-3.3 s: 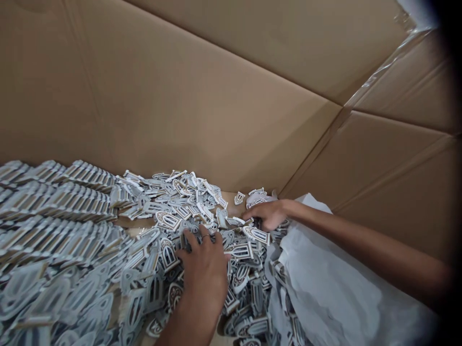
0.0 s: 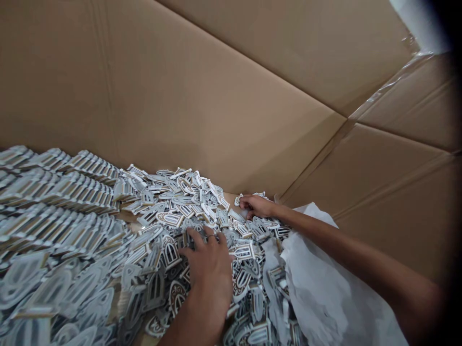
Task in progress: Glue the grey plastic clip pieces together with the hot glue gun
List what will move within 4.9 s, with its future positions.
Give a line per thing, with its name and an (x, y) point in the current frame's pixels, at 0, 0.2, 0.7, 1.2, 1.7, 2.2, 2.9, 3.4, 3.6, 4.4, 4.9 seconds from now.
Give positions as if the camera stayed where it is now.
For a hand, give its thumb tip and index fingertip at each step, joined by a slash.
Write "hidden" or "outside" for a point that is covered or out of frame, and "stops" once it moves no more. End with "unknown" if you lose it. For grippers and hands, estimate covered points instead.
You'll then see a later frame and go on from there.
right hand: (249, 217)/(244, 210) (248, 218)/(244, 213) (247, 219)/(241, 214) (241, 215)/(234, 212) (241, 215)/(236, 211) (236, 214)/(237, 213) (226, 208)/(232, 210) (229, 209)/(234, 209) (230, 213)/(235, 212) (249, 209)/(253, 205) (243, 212)/(240, 208)

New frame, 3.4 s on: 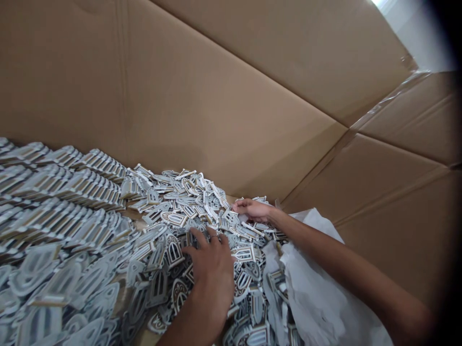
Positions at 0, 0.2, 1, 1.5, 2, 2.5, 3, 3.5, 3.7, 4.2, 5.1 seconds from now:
right hand: (231, 212)/(236, 211) (232, 215)/(236, 214) (250, 213)/(254, 209) (244, 215)/(241, 211) (237, 205)/(246, 206) (236, 209)/(242, 212) (234, 229)/(244, 224) (232, 225)/(237, 227) (235, 219)/(241, 223) (246, 212)/(243, 210) (240, 230)/(243, 233)

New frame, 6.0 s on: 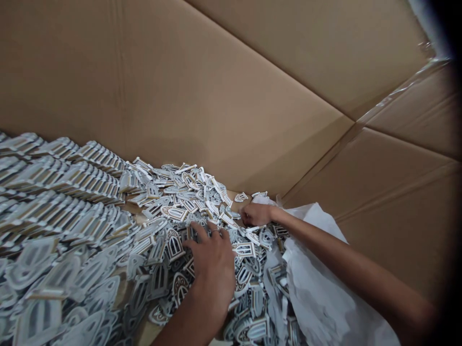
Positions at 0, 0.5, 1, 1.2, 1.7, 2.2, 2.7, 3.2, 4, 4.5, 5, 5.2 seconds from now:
bunch of small translucent plastic pieces: hidden hidden hidden hidden hidden hidden (247, 215) (249, 204) (269, 203) outside outside outside
left hand: (229, 250)/(222, 231) (229, 250)/(222, 231) (230, 251)/(223, 231) (230, 250)/(222, 231) (230, 251)/(223, 231) (230, 251)/(223, 231) (230, 251)/(223, 231) (230, 249)/(222, 231) (235, 249)/(225, 233) (306, 341)/(261, 296) outside outside
right hand: (250, 226)/(251, 227) (253, 226)/(250, 223) (251, 219)/(249, 219) (250, 218)/(247, 213) (249, 217)/(245, 214) (249, 216)/(247, 214) (251, 219)/(249, 220) (246, 213)/(248, 211) (261, 205)/(267, 207) outside unknown

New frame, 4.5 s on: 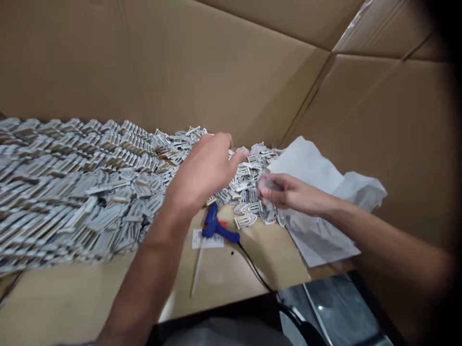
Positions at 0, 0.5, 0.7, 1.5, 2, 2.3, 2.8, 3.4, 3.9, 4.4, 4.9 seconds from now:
blue hot glue gun: (214, 223) (214, 223) (214, 223) (214, 223) (220, 219) (227, 211) (259, 197) (237, 220) (233, 231) (240, 201) (257, 198)
bunch of small translucent plastic pieces: (268, 184) (232, 250) (240, 250) (210, 259) (219, 268) (230, 286) hidden hidden hidden hidden hidden
grey arch-shaped clip piece: hidden hidden hidden hidden hidden hidden hidden hidden hidden (203, 204) (216, 207)
left hand: (246, 152)/(234, 154) (211, 262)/(201, 265) (204, 271)/(196, 267) (221, 261)/(215, 269) (229, 256)/(222, 266) (240, 270)/(238, 281) (198, 216)/(200, 210) (198, 208)/(197, 203) (198, 209)/(198, 205) (200, 204)/(199, 205) (217, 205)/(211, 197)
right hand: (260, 191)/(267, 199) (220, 259)/(225, 249) (231, 255)/(233, 245) (214, 264)/(208, 259) (225, 249)/(223, 240) (235, 233)/(233, 225) (268, 217)/(253, 220) (235, 258)/(232, 246) (232, 265)/(234, 256) (233, 234)/(238, 229) (243, 228)/(249, 219)

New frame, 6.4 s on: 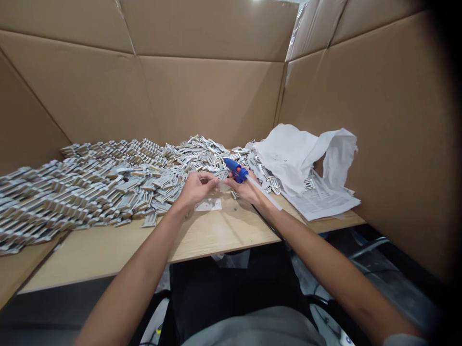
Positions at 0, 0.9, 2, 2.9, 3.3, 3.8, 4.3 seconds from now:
blue hot glue gun: (237, 170) (244, 164) (245, 163) (244, 164) (244, 164) (239, 166) (239, 166)
left hand: (221, 179)/(219, 185) (225, 181)/(223, 177) (228, 184)/(226, 175) (229, 183)/(226, 174) (229, 184)/(227, 173) (230, 177)/(226, 172) (234, 186)/(229, 180)
right hand: (224, 179)/(230, 177) (231, 173)/(235, 174) (233, 173)/(237, 172) (231, 172)/(236, 172) (233, 173)/(238, 173) (229, 174)/(237, 176) (227, 174)/(238, 178)

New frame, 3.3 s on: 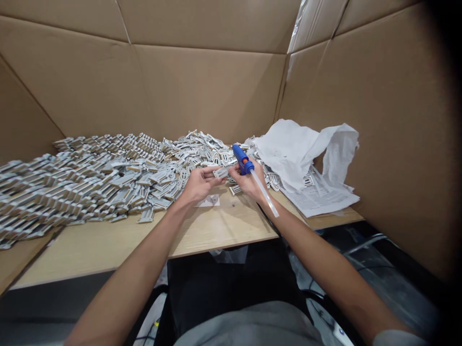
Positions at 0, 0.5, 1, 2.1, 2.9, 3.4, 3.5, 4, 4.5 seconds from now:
blue hot glue gun: (243, 160) (238, 161) (237, 162) (233, 170) (232, 171) (227, 173) (225, 175) (240, 163) (235, 169)
grey arch-shaped clip piece: (222, 172) (222, 172) (221, 176) (209, 169) (209, 169) (206, 167) (206, 167) (199, 168) (206, 168)
left hand: (227, 180)/(225, 169) (228, 172)/(224, 168) (232, 181)/(227, 176) (219, 173)/(211, 166) (218, 172)/(210, 167) (214, 175)/(211, 167) (212, 176)/(211, 167) (208, 168)/(202, 173) (212, 170)/(208, 173)
right hand: (231, 169)/(236, 169) (227, 170)/(235, 172) (225, 169)/(236, 174) (223, 171)/(229, 186) (222, 174)/(231, 187) (216, 178)/(224, 186) (214, 182)/(224, 188) (230, 165)/(237, 177) (226, 173)/(233, 180)

